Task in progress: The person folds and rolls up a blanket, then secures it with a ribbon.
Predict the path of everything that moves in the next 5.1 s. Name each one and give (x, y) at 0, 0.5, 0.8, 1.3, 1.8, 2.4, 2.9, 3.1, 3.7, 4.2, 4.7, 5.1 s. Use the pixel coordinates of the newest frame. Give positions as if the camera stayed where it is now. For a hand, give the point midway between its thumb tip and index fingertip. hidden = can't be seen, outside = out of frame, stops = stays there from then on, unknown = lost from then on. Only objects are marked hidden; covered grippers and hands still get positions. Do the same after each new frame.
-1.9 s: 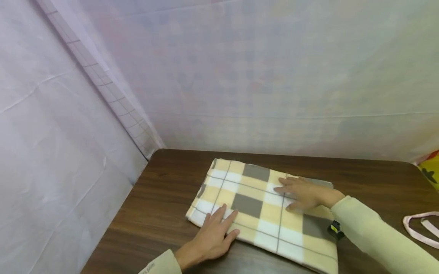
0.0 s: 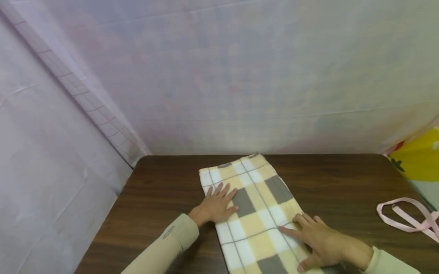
yellow and gray plaid blanket: (257, 213) (260, 212) stops
left hand: (243, 195) (254, 189) (257, 186) (257, 187) (258, 227) (254, 263) unknown
right hand: (290, 242) (286, 249) (278, 245) (278, 243) (278, 240) (278, 243) (286, 273) (287, 272) (290, 269) (295, 266) (297, 261) (295, 249)

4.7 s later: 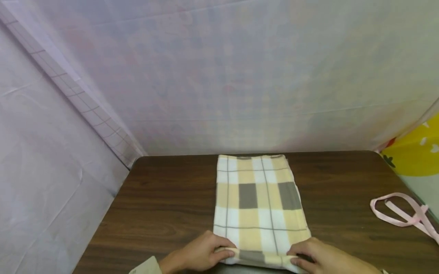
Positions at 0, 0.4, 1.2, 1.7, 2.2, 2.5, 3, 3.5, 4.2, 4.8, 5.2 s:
left hand: (242, 251) (239, 243) (251, 238) (255, 247) (254, 246) (253, 245) (249, 240) (247, 239) (248, 230) (247, 218) (251, 224)
right hand: (295, 260) (293, 247) (287, 236) (283, 238) (281, 250) (282, 249) (280, 242) (283, 244) (285, 233) (283, 220) (282, 219)

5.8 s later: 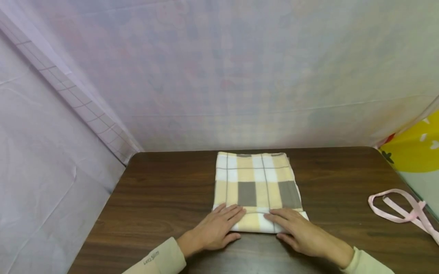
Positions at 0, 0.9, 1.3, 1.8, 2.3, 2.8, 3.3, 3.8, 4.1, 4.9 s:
yellow and gray plaid blanket: (257, 196) (257, 195) (257, 195) (257, 198) (260, 212) (260, 208) (259, 206) stops
right hand: (276, 222) (277, 218) (278, 218) (278, 224) (282, 240) (282, 226) (281, 217) (275, 219) (276, 223) (281, 224)

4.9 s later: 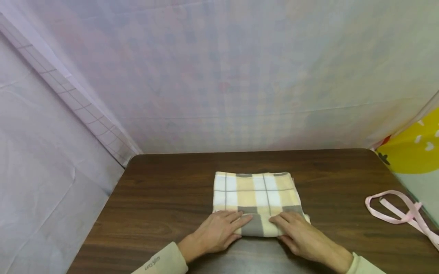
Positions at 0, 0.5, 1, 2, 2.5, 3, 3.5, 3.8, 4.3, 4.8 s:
yellow and gray plaid blanket: (257, 206) (257, 216) (257, 215) (256, 209) (257, 207) (257, 206) (258, 207) (258, 213) (258, 220) (259, 216)
left hand: (252, 223) (253, 233) (252, 226) (250, 211) (251, 214) (250, 213) (251, 214) (251, 218) (250, 220) (249, 211)
right hand: (279, 226) (278, 235) (275, 226) (275, 214) (275, 216) (276, 216) (277, 216) (277, 221) (277, 226) (275, 211)

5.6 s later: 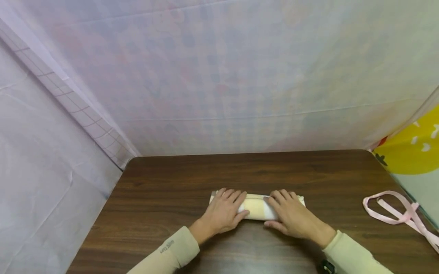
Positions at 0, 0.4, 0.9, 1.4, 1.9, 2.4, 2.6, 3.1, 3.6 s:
yellow and gray plaid blanket: (257, 208) (256, 205) (256, 203) (257, 191) (253, 177) (253, 178) (254, 178) (254, 177) hidden
left hand: (252, 200) (254, 202) (251, 199) (248, 189) (248, 176) stops
right hand: (269, 208) (269, 206) (275, 202) (275, 190) (270, 175) (265, 175) stops

